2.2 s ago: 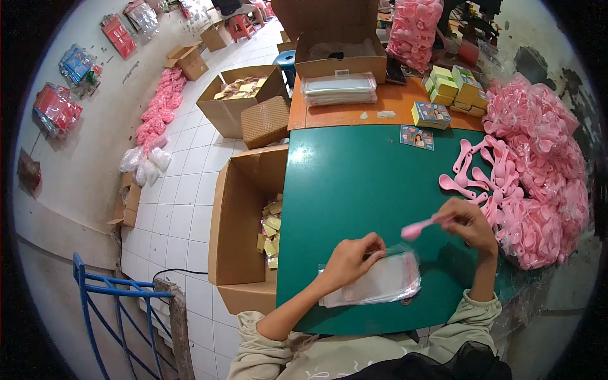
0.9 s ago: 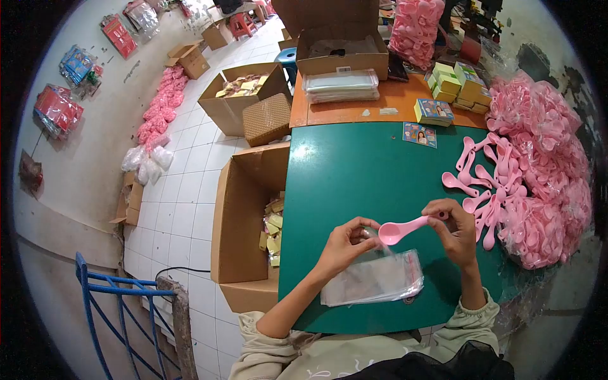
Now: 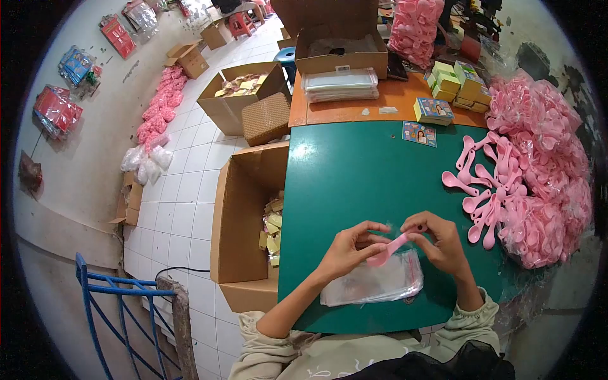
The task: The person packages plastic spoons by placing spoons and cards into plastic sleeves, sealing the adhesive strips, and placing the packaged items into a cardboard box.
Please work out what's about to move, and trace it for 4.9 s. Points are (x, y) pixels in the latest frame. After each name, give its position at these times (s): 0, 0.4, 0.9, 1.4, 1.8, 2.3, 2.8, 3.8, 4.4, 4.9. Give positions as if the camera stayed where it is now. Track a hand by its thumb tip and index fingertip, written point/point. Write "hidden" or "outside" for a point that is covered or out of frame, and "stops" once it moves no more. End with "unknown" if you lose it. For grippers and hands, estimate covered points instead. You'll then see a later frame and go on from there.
pink plastic spoon: (393, 245) (396, 235) (346, 255) (342, 252) (342, 251) (353, 259) (352, 257) (378, 262) (384, 230) (386, 215)
clear plastic sleeve: (374, 251) (379, 242) (363, 235) (358, 233) (357, 232) (366, 242) (373, 243) (389, 252) (390, 224) (377, 206)
picture card with yellow back: (434, 107) (434, 107) (434, 107) (432, 103) (431, 104) (377, 201) (391, 223) (401, 245) (383, 221) (369, 193)
left hand: (383, 245)/(385, 231) (374, 234)/(381, 241) (352, 219)/(365, 225) (346, 217)/(360, 223) (343, 215)/(357, 222) (356, 221)/(370, 229) (362, 226)/(371, 231) (390, 242)/(384, 197) (362, 223)/(368, 218) (360, 216)/(356, 198)
right hand: (412, 237)/(411, 226) (412, 227)/(425, 210) (405, 171)/(392, 175) (434, 127)/(442, 106) (439, 112)/(437, 106) (394, 222)/(389, 217) (414, 213)/(410, 198) (408, 245)/(412, 236) (407, 222)/(411, 221) (396, 226)/(394, 205)

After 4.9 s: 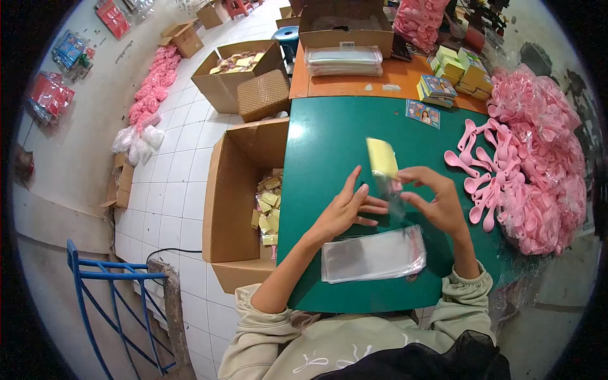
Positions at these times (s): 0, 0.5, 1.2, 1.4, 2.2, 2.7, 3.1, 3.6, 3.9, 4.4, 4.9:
pink plastic spoon: (394, 185) (390, 189) (385, 194) (387, 196) (386, 199) (385, 200) (388, 197) (392, 186) (393, 187) (391, 188) (387, 191)
clear plastic sleeve: (386, 176) (381, 174) (377, 182) (378, 185) (376, 179) (376, 184) (380, 184) (383, 171) (381, 168) (380, 163) (378, 165)
picture card with yellow back: (382, 158) (380, 160) (376, 167) (376, 171) (374, 172) (374, 173) (379, 171) (383, 162) (382, 162) (379, 157) (377, 160)
left hand: (366, 187)/(360, 170) (370, 204)/(368, 179) (366, 199)/(372, 179) (367, 202)/(373, 185) (365, 205)/(371, 185) (366, 208)/(373, 186) (368, 209)/(378, 206) (371, 197)/(378, 188) (373, 198)/(372, 194) (373, 187)/(366, 185) (365, 185)/(361, 168)
right hand: (404, 197)/(402, 176) (383, 220)/(383, 209) (427, 229)/(430, 219) (410, 225)/(412, 214) (367, 228)/(369, 222) (413, 219)/(418, 212) (573, 188)/(576, 183) (393, 198)/(398, 182) (397, 196)/(402, 190) (397, 181)/(399, 182) (398, 186)/(395, 172)

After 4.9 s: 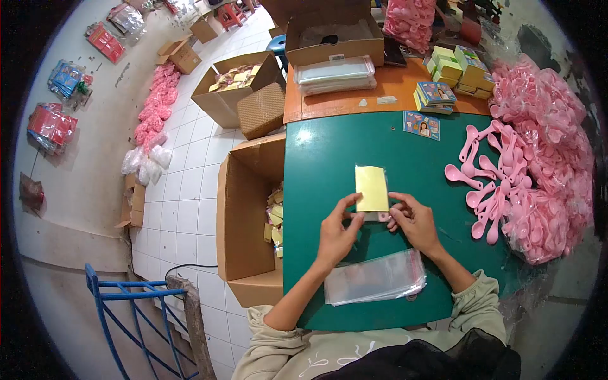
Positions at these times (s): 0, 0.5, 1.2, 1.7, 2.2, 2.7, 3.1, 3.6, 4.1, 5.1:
clear plastic sleeve: (372, 193) (266, 205) hidden hidden hidden hidden hidden hidden hidden hidden
picture card with yellow back: (371, 188) (267, 207) hidden hidden hidden hidden hidden hidden hidden hidden
pink plastic spoon: (462, 178) (459, 178) (421, 238) (414, 224) (409, 232) (407, 238) (407, 222) (358, 208) (340, 201) (344, 205)
clear plastic sleeve: hidden (384, 276) (385, 254) (382, 256) (384, 254) (382, 251) (389, 237) (371, 179) (355, 172) (354, 179)
picture card with yellow back: (421, 125) (421, 125) (421, 125) (421, 125) (421, 125) (421, 125) (421, 125) (415, 123) (411, 141) (401, 163)
left hand: (361, 214)/(357, 196) (380, 260)/(376, 248) (386, 242)/(382, 236) (382, 239)/(378, 225) (384, 246)/(382, 230) (380, 247)/(381, 232) (387, 229)/(393, 229) (364, 158)/(380, 165) (343, 152)/(358, 159) (353, 159)/(366, 165)
right hand: (395, 210)/(392, 196) (467, 188)/(468, 178) (435, 229)/(436, 220) (435, 212)/(446, 202) (429, 218)/(439, 214) (428, 225)/(439, 221) (433, 202)/(444, 201) (424, 130)/(415, 134) (421, 143)/(423, 134) (413, 154)/(398, 142)

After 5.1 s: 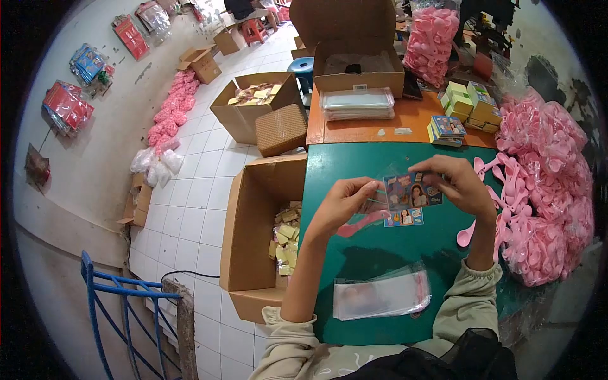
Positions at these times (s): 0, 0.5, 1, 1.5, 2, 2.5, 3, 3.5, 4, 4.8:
pink plastic spoon: (363, 223) (364, 225) (363, 224) (371, 231) (388, 233) (405, 280) (387, 297) (387, 299) (384, 304) (385, 321)
clear plastic sleeve: (376, 199) (378, 200) (377, 200) (388, 215) (396, 222) (412, 272) (377, 288) (376, 287) (374, 292) (375, 308)
picture card with yellow back: (413, 190) (414, 188) (414, 188) (400, 209) (406, 216) (409, 265) (375, 274) (375, 275) (374, 278) (373, 296)
left hand: (375, 182)/(386, 188) (377, 182)/(386, 191) (377, 182)/(386, 191) (390, 198)/(396, 193) (392, 213)/(377, 167) (364, 270)/(368, 238) (359, 320)/(357, 296) (363, 320)/(364, 296) (362, 318)/(372, 307) (360, 330)/(365, 324)
right hand: (428, 181)/(416, 170) (432, 174)/(417, 163) (430, 173)/(418, 162) (404, 203)/(409, 188) (418, 216)/(420, 206) (426, 270)/(427, 265) (384, 332)/(381, 320) (377, 331)/(377, 325) (509, 320)/(512, 305) (389, 332)/(393, 326)

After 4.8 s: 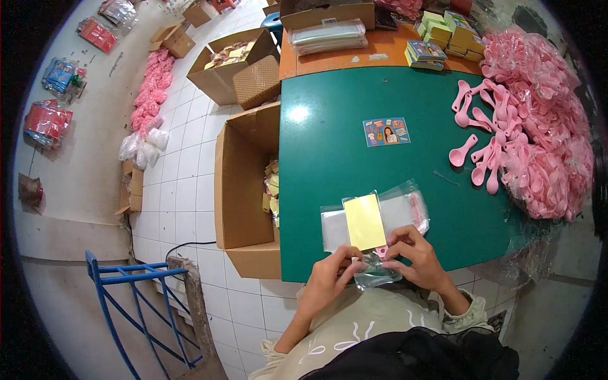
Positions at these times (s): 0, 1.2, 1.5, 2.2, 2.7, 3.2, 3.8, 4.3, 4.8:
pink plastic spoon: (381, 251) (288, 207) hidden hidden hidden hidden hidden hidden hidden
clear plastic sleeve: (368, 236) (269, 189) hidden hidden hidden hidden hidden hidden hidden
picture card with yellow back: (364, 222) (266, 187) hidden hidden hidden hidden hidden hidden hidden
pink plastic spoon: (462, 152) (462, 152) (462, 152) (450, 145) (413, 165) (409, 164) (392, 193) (353, 212) (341, 203)
clear plastic sleeve: hidden (374, 218) (374, 218) (379, 213) (378, 195) (373, 201) (379, 199) (366, 198) (357, 180)
left hand: (354, 263)/(359, 256) (261, 220)/(248, 199) (318, 209)/(307, 184) (384, 193)/(379, 186) (380, 184)/(377, 172) (380, 180)/(380, 180) (389, 190)/(392, 188) (370, 176)/(380, 191) (341, 164)/(360, 172)
right hand: (387, 264)/(390, 256) (482, 260)/(484, 243) (525, 226)/(528, 209) (464, 147)/(465, 138) (447, 162)/(441, 158) (444, 160)/(439, 156) (416, 170)/(417, 166) (405, 189)/(389, 178) (402, 144)/(398, 126)

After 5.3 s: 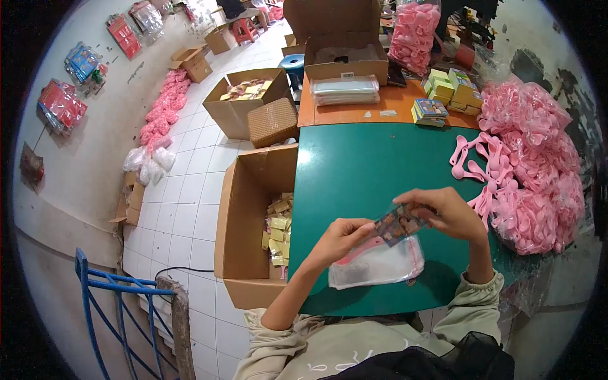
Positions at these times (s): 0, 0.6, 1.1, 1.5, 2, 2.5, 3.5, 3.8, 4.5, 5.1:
pink plastic spoon: (359, 251) (371, 290) (383, 285) (382, 270) (381, 254) (372, 256) (375, 262) (375, 266) (378, 272) (375, 283)
clear plastic sleeve: (377, 235) (381, 284) (391, 282) (388, 247) (370, 242) (363, 241) (363, 249) (365, 253) (365, 259) (361, 260)
picture card with yellow back: (399, 223) (389, 271) (384, 271) (380, 234) (369, 231) (364, 231) (363, 239) (363, 240) (363, 249) (361, 259)
left hand: (371, 224)/(378, 227) (374, 276)/(371, 243) (359, 285)/(359, 253) (348, 265)/(341, 241) (353, 281)/(351, 259) (359, 268)/(350, 243) (354, 278)/(353, 255) (353, 278)/(356, 259) (354, 294)/(367, 282) (355, 292)/(351, 285)
right hand: (413, 216)/(402, 199) (401, 271)/(405, 264) (402, 276)/(406, 272) (397, 259)/(399, 249) (369, 290)/(371, 280) (369, 304)/(372, 296) (363, 294)/(365, 287) (424, 287)/(432, 280) (379, 290)/(382, 272) (378, 280)/(381, 279)

